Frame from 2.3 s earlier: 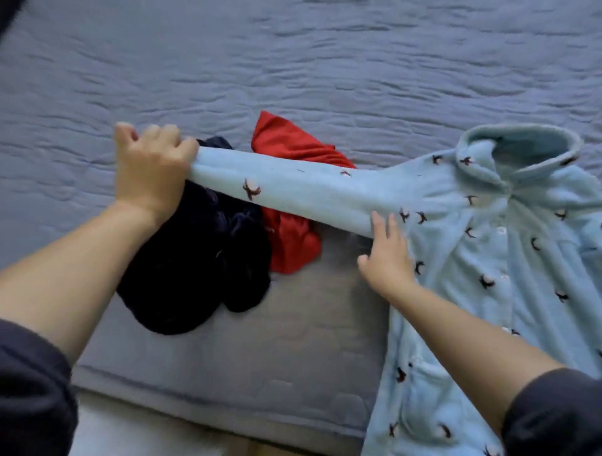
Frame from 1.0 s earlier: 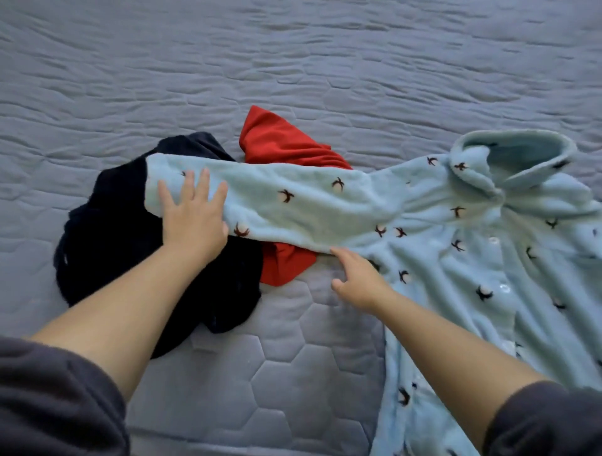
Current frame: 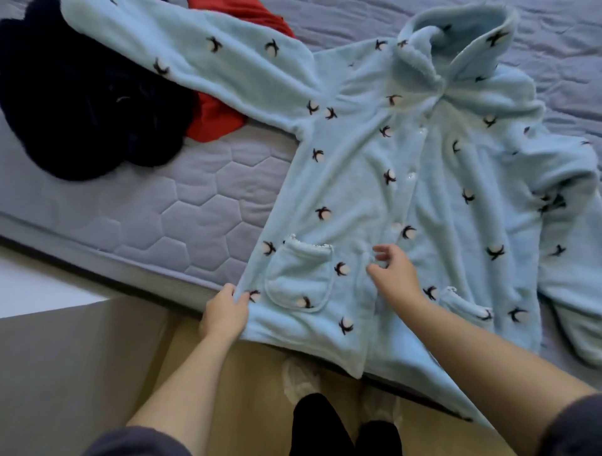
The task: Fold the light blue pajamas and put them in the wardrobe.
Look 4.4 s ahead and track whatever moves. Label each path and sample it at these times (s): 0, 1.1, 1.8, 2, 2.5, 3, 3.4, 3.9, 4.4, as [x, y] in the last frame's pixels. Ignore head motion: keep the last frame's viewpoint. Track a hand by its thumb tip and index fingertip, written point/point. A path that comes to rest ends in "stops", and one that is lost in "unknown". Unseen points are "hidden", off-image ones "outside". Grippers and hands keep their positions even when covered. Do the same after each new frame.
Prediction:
light blue fleece pajama top: [409, 197] [423, 212] [490, 191] [534, 166] [587, 176] [580, 144] [588, 145] [593, 162] outside
left hand: [242, 289]/[237, 305] [466, 373]/[455, 355] outside/[597, 224] outside outside outside outside outside outside
right hand: [370, 263]/[374, 248] [565, 356]/[587, 363] outside outside outside outside outside outside outside

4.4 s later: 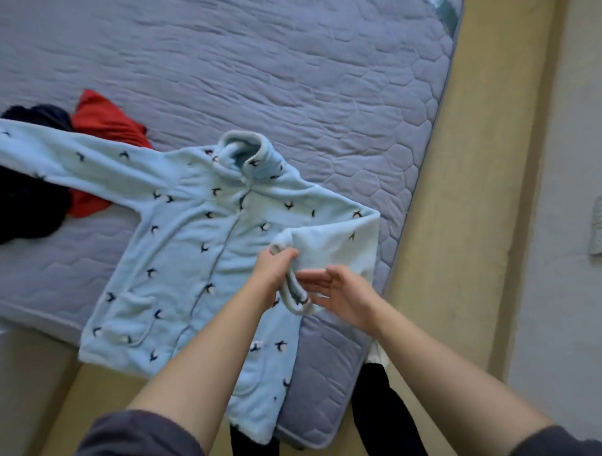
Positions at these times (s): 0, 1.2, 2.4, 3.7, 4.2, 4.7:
light blue fleece pajama top: [216, 263] [209, 267] [215, 264] [207, 270] [137, 237] [38, 211]
left hand: [295, 252]/[296, 253] [256, 286]/[258, 285] [297, 276]/[298, 283] [129, 291]/[132, 271] outside outside/[4, 137]
right hand: [325, 270]/[298, 275] [302, 275]/[309, 258] [308, 197]/[300, 179] [202, 296]/[209, 270] [109, 218]/[117, 195] [83, 163]/[86, 171]

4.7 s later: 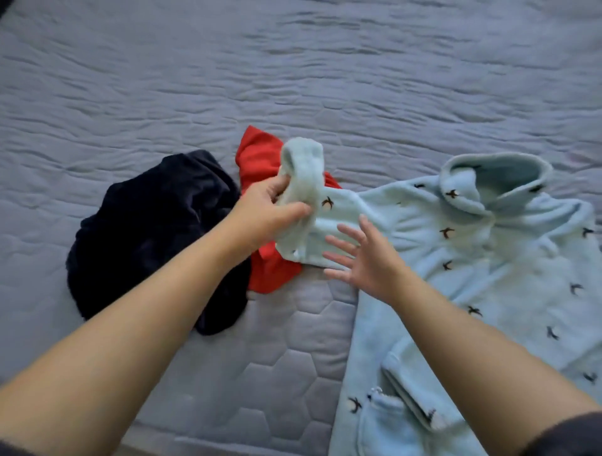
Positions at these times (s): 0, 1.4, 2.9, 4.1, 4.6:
light blue fleece pajama top: [484, 310] [486, 321] [488, 345] outside [511, 277]
left hand: [309, 209]/[316, 192] [390, 276]/[394, 266] [379, 444]/[345, 410] [468, 296]/[490, 293] [407, 342]/[372, 332]
right hand: [354, 217]/[332, 228] [427, 223]/[427, 227] outside outside outside

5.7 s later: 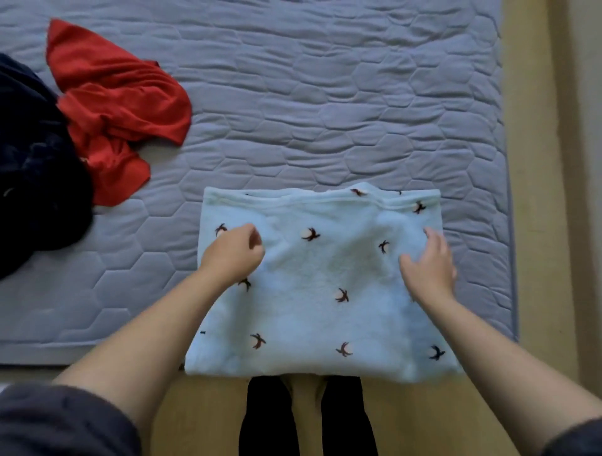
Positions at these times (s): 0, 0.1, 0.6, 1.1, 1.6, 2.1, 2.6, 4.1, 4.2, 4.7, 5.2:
light blue fleece pajama top: [325, 282] [325, 284] [322, 287] [329, 297] [334, 293] [333, 280] [333, 281] [331, 275] [331, 270] [329, 265] [330, 254]
left hand: [253, 246]/[255, 249] [279, 198]/[284, 186] [286, 237]/[269, 249] [306, 195]/[301, 203] [321, 205]/[328, 187] [314, 182]/[306, 168] [311, 187]/[308, 189] [273, 252]/[279, 245] [282, 202]/[283, 190] [222, 210]/[223, 182] [214, 163]/[209, 170]
right hand: [407, 254]/[428, 231] [370, 204]/[377, 186] [345, 218]/[357, 235] [350, 214]/[362, 211] [347, 209]/[350, 201] [350, 175]/[357, 173] [350, 195]/[348, 196] [381, 238]/[374, 230] [379, 198]/[373, 183] [402, 193]/[397, 169] [430, 153]/[437, 159]

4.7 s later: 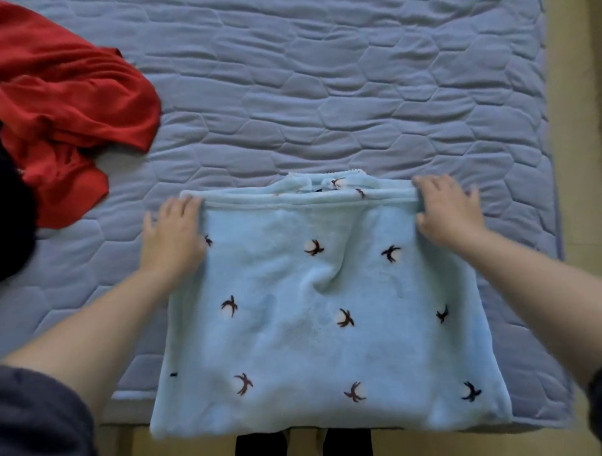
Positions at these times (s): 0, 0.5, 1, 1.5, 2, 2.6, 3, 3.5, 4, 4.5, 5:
light blue fleece pajama top: [329, 306] [331, 290] [332, 296] [325, 291] [311, 295] [310, 300] [250, 19] [326, 273] [329, 276] [320, 243] [327, 231]
left hand: [194, 235]/[196, 198] [184, 175]/[179, 183] [253, 269]/[233, 227] [268, 316]/[256, 282] [290, 378]/[295, 373] [305, 375]/[302, 361] outside/[39, 35] [227, 311]/[226, 308] [245, 264]/[244, 245] [237, 195]/[235, 204] [229, 165]/[252, 172]
right hand: [423, 211]/[417, 180] [460, 160]/[470, 168] [356, 243]/[356, 200] [325, 245]/[318, 212] [301, 225]/[304, 172] [317, 202]/[321, 186] outside [450, 358]/[439, 328] [409, 288]/[403, 269] [397, 219]/[417, 206] [419, 199]/[419, 189]

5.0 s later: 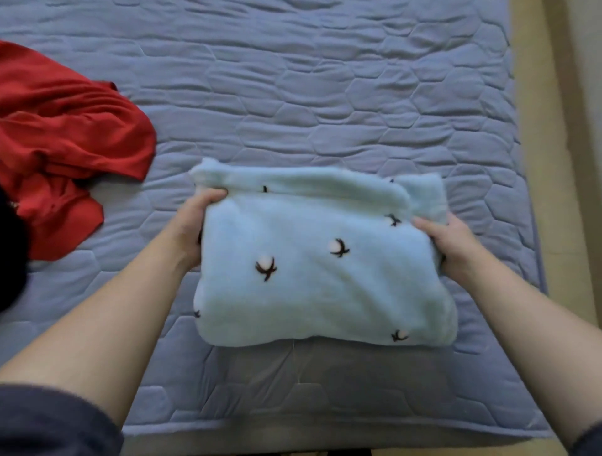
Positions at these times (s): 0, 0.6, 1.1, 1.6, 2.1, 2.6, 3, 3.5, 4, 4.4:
light blue fleece pajama top: [322, 256] [315, 261] [322, 271] hidden hidden hidden hidden hidden hidden hidden
left hand: [226, 196]/[248, 201] [283, 242]/[274, 209] [238, 270]/[238, 275] unknown
right hand: [407, 223]/[407, 212] [322, 235]/[322, 205] [397, 280]/[399, 285] unknown

